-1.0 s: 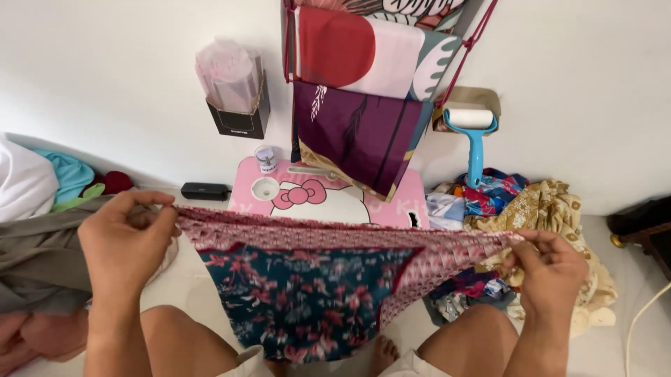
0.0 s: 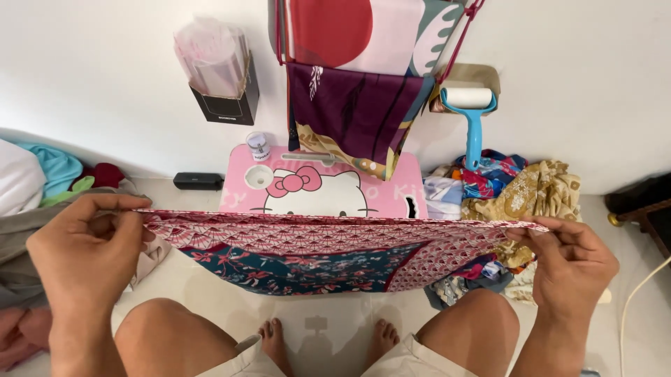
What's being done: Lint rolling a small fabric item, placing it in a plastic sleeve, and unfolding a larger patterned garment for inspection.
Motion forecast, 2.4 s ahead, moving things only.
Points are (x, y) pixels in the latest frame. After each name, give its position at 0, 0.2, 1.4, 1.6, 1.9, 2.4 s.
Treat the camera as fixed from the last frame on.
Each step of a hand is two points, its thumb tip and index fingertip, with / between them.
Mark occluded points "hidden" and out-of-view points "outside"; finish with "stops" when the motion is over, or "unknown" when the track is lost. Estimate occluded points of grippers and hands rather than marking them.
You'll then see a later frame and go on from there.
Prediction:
left hand: (133, 218)/(139, 209) (135, 212)/(137, 204) (159, 225)/(160, 197) (156, 216)/(161, 202) (167, 221)/(166, 204) (180, 212)/(178, 199)
right hand: (536, 229)/(541, 221) (534, 230)/(538, 224) (542, 221)/(547, 215) (534, 222)/(539, 215) (524, 225)/(529, 216) (507, 219)/(520, 210)

